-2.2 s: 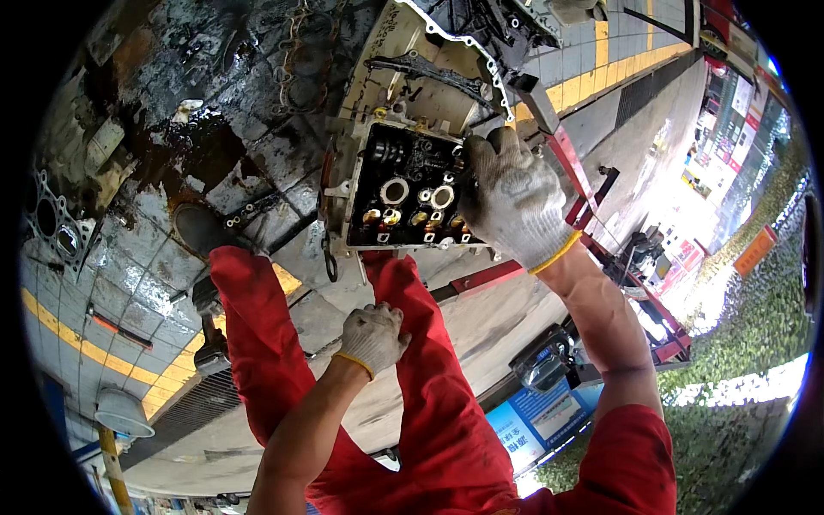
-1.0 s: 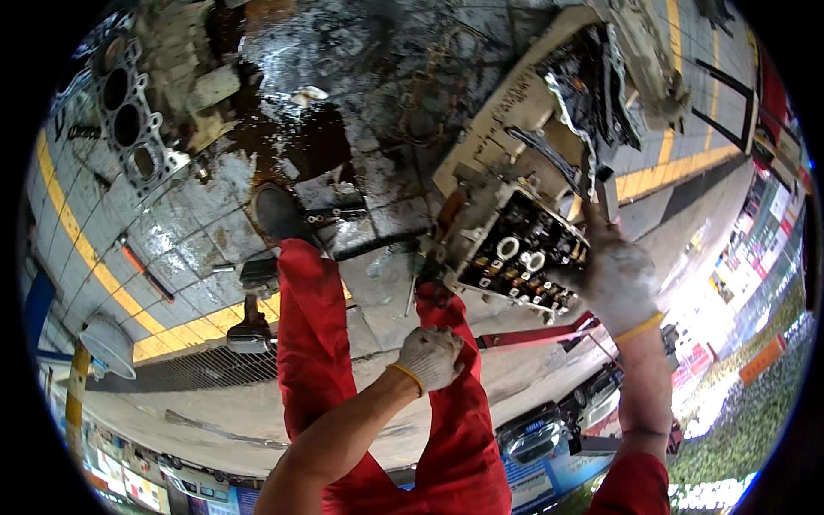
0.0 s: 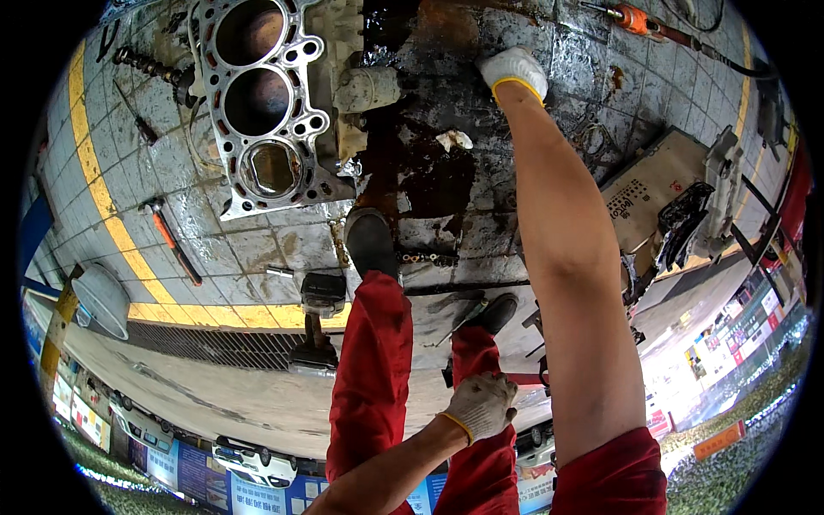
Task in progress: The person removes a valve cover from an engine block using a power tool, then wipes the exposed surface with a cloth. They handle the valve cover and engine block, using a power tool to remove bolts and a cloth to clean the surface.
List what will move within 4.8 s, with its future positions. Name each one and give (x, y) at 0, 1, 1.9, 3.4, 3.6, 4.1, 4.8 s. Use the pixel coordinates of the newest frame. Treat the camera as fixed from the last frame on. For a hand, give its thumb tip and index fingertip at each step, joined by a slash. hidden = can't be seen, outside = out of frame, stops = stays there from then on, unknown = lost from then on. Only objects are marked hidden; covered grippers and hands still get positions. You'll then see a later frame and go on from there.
small oily camshaft bearing cap: (483, 64) (627, 356) (624, 355) hidden hidden hidden hidden
wide oily camshaft bearing cap: hidden hidden hidden (487, 90) (484, 86) (685, 303) (625, 353)
left hand: (508, 410)/(501, 392) (485, 415)/(478, 399) (485, 413)/(479, 397) (510, 414)/(505, 395) (510, 415)/(506, 393) (499, 421)/(494, 402) (482, 414)/(475, 396)
right hand: (483, 63)/(517, 55) (615, 365)/(641, 350) (615, 358)/(638, 347) (490, 95)/(509, 98) (485, 96)/(504, 96) (678, 322)/(694, 307) (619, 366)/(635, 352)

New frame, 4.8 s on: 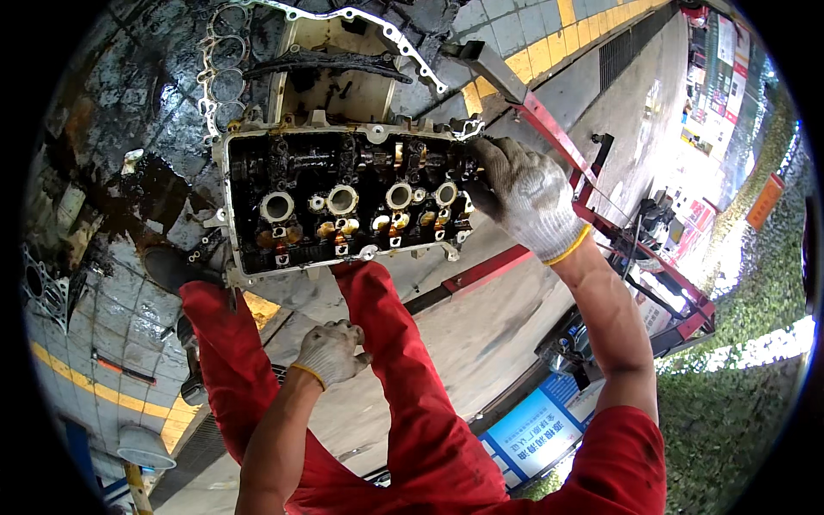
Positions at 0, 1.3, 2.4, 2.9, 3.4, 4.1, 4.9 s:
left hand: (368, 357)/(356, 339) (371, 362)/(358, 341) (369, 360)/(356, 342) (371, 360)/(356, 341) (370, 349)/(355, 331) (156, 381)/(161, 371) (241, 490)/(244, 487)
right hand: (477, 184)/(480, 143) (459, 187)/(478, 133) (474, 180)/(488, 181) (473, 166)/(491, 165) (495, 132)/(487, 116) (219, 425)/(242, 434) (359, 394)/(330, 381)

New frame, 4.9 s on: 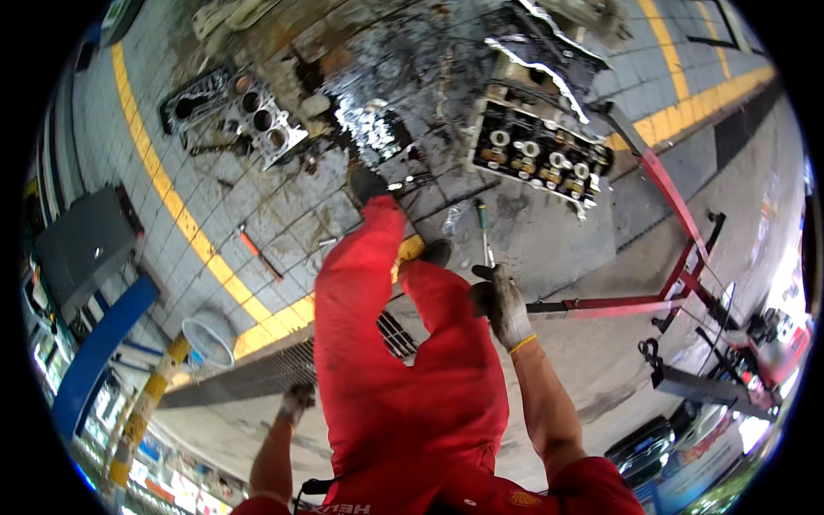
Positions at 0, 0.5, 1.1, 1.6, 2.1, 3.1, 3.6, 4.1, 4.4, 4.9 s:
camshaft with sprocket: (219, 148) (219, 148) (219, 148) (218, 153) (220, 152) (219, 222) (507, 225) (563, 188) (550, 179) (547, 174)
left hand: (306, 383)/(310, 384) (271, 398)/(277, 398) (290, 260)/(301, 255) (251, 252)/(259, 243) (245, 248)/(255, 240) (255, 254)/(265, 247) (398, 183)/(407, 174) (459, 165)/(455, 159) (431, 174)/(427, 166) (450, 161)/(442, 155)
right hand: (501, 268)/(477, 271) (459, 282)/(445, 277) (242, 203)/(261, 193) (244, 150)/(266, 138) (243, 148)/(263, 146) (294, 206)/(315, 175) (572, 266)/(592, 252) (606, 210)/(618, 202) (597, 202)/(606, 193) (594, 206)/(610, 195)

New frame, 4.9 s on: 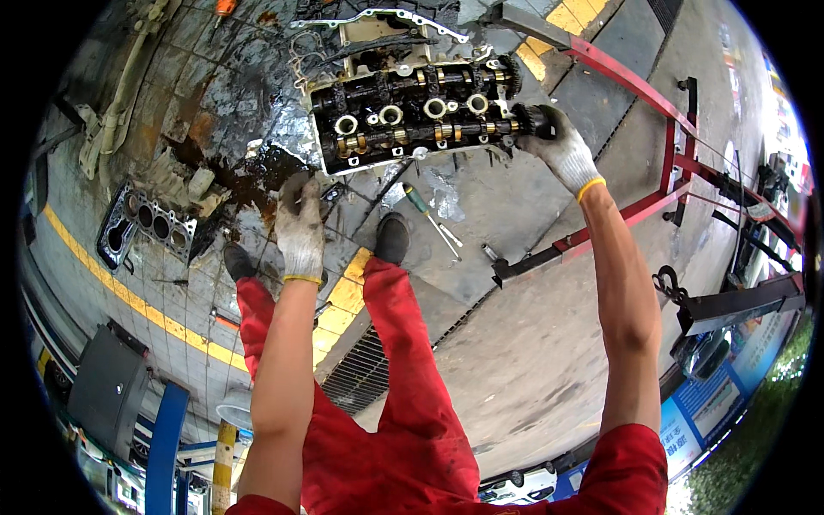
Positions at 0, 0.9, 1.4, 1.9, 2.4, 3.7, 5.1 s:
camshaft with sprocket: (431, 134) (424, 140) (422, 139) (413, 142) stops
small black camshaft bearing cap: (150, 238) (150, 238) (150, 238) (150, 238) (150, 238) (148, 238) (370, 143)
left hand: (308, 184)/(305, 177) (315, 174)/(303, 172) (330, 170)/(303, 158) (313, 185)/(290, 175) (293, 302)/(285, 292) (201, 300)/(204, 286) (299, 319)/(298, 309)
right hand: (522, 140)/(540, 114) (554, 107)/(549, 104) (530, 124)/(527, 104) (545, 112)/(555, 95) (237, 268)/(237, 235) (153, 246)/(151, 225) (388, 161)/(388, 130)

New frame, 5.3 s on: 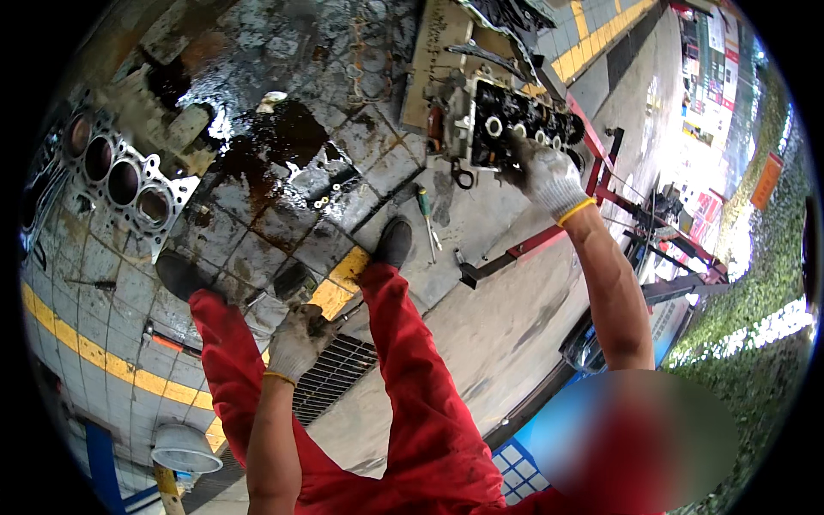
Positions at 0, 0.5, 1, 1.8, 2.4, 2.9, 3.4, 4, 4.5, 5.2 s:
small black camshaft bearing cap: (85, 206) (85, 206) (85, 201) (71, 232) (375, 196) (541, 162) (524, 157) hidden hidden hidden
wide black camshaft bearing cap: (93, 197) (93, 197) (93, 197) (93, 197) (93, 197) (93, 197) (93, 197) (93, 197) (93, 197) (93, 177)
left hand: (328, 327)/(318, 316) (321, 319)/(305, 302) (244, 319)/(237, 296) (233, 326)/(222, 301) (302, 327)/(288, 308) (332, 326)/(322, 313) (339, 325)/(327, 312) (339, 323)/(328, 312) (314, 319)/(300, 297) (183, 324)/(178, 297)
right hand: (506, 176)/(516, 132) (103, 259)/(93, 232) (92, 196)/(88, 174) (81, 240)/(71, 212) (383, 226)/(383, 168) (542, 176)/(542, 140) (523, 171)/(522, 140) (521, 173)/(531, 108) (102, 265)/(92, 231) (96, 187)/(92, 165)

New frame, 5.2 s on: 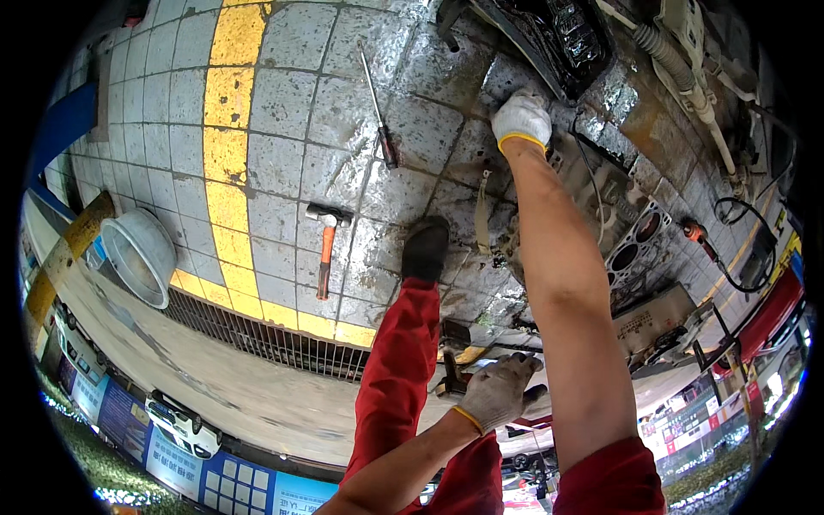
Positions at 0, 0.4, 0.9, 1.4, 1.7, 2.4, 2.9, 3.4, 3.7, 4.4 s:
wide black camshaft bearing cap: (518, 98) (523, 97) (585, 189) (621, 432) (607, 439) (606, 428) stops
left hand: (538, 389)/(534, 361) (528, 397)/(525, 371) (512, 400)/(508, 376) (483, 396)/(484, 378) (474, 391)/(470, 375) (471, 391)/(469, 379) (479, 394)/(479, 381) stops
right hand: (508, 107)/(527, 90) (504, 111)/(521, 97) (555, 187)/(580, 170) (595, 419)/(607, 406) (588, 428)/(602, 427) (586, 418)/(603, 415) stops

